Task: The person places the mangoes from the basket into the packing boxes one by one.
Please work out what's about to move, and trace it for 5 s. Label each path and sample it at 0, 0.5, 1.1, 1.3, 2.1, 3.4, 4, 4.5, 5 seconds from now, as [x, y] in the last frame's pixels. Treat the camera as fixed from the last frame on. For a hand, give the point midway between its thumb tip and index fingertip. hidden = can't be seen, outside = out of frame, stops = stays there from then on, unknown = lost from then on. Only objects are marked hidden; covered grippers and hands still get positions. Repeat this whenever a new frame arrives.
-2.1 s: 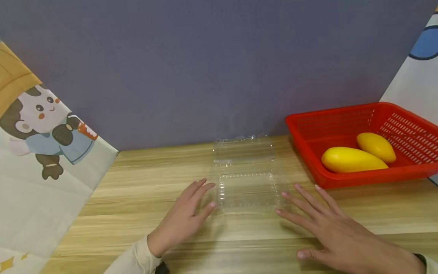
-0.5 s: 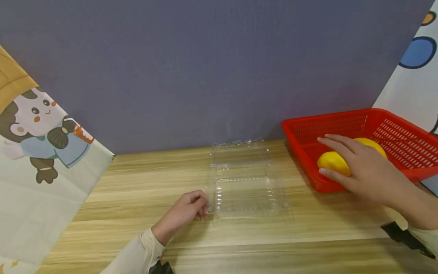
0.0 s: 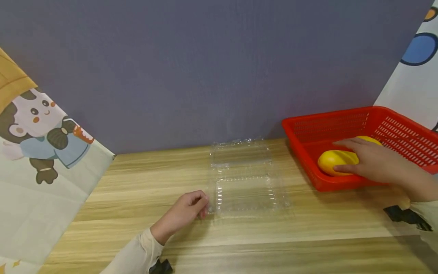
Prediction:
large yellow mango: [345, 162] [344, 161] [342, 161] [341, 161] [339, 162] [343, 147] [337, 145] [307, 152] [274, 167]
right hand: [338, 158] [339, 163] [338, 162] [340, 162] [338, 165] [345, 151] [334, 148] [303, 155] [273, 168]

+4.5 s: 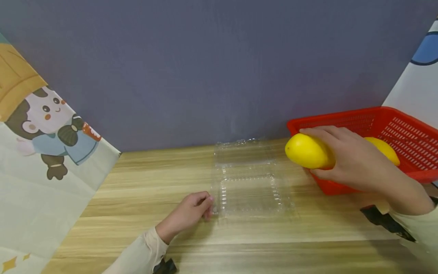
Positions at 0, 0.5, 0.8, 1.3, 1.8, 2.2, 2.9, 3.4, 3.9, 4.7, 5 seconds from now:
large yellow mango: [315, 151] [282, 165] [273, 174] [259, 186] [253, 191] [251, 193] [251, 194] [249, 194] [241, 195] stops
right hand: [310, 154] [280, 167] [269, 176] [256, 189] [248, 195] [248, 196] [250, 197] [251, 195] [244, 195] [239, 197] [239, 197]

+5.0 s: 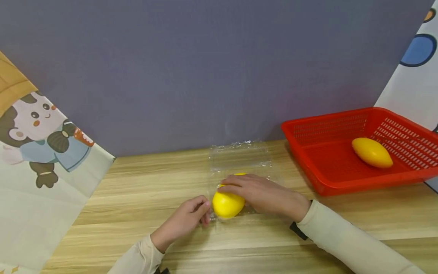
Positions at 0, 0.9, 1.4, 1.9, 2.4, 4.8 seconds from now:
right hand: [233, 200] [233, 201] [232, 201] [233, 200] [249, 179] unknown

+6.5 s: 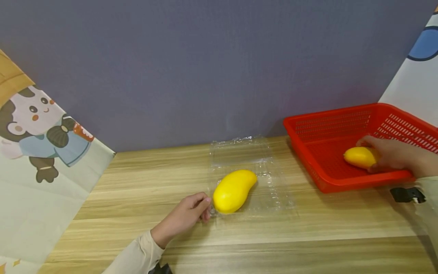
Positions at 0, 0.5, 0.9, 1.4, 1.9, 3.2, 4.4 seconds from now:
small yellow mango: [362, 158] [360, 157] [358, 153] [355, 150] [349, 148] [316, 153] [274, 181]
right hand: [368, 160] [365, 160] [362, 157] [361, 153] [356, 152] [318, 156] [275, 181]

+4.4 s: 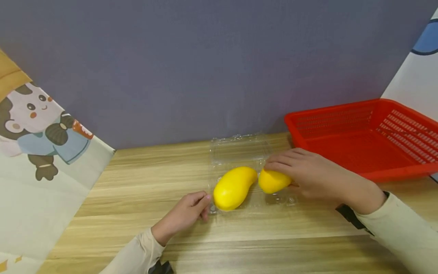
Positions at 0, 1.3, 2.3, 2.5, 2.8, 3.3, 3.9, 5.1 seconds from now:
small yellow mango: [276, 179] [264, 191] [265, 195] stops
right hand: [278, 180] [269, 190] [272, 196] [272, 197] [270, 198] [269, 197] [270, 198] [263, 197]

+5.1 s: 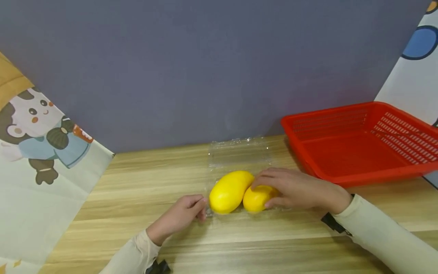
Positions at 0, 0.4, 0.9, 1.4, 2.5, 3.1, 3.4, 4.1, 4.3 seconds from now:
clear plastic clamshell box: [242, 177] [242, 177] [239, 178] [239, 178] [240, 177] [239, 170] stops
left hand: [207, 210] [206, 210] [203, 207] [201, 176] [204, 165] [201, 161] [203, 161] [201, 158] [201, 157]
right hand: [260, 198] [260, 171] [264, 164] [268, 162] [269, 159] [272, 155] stops

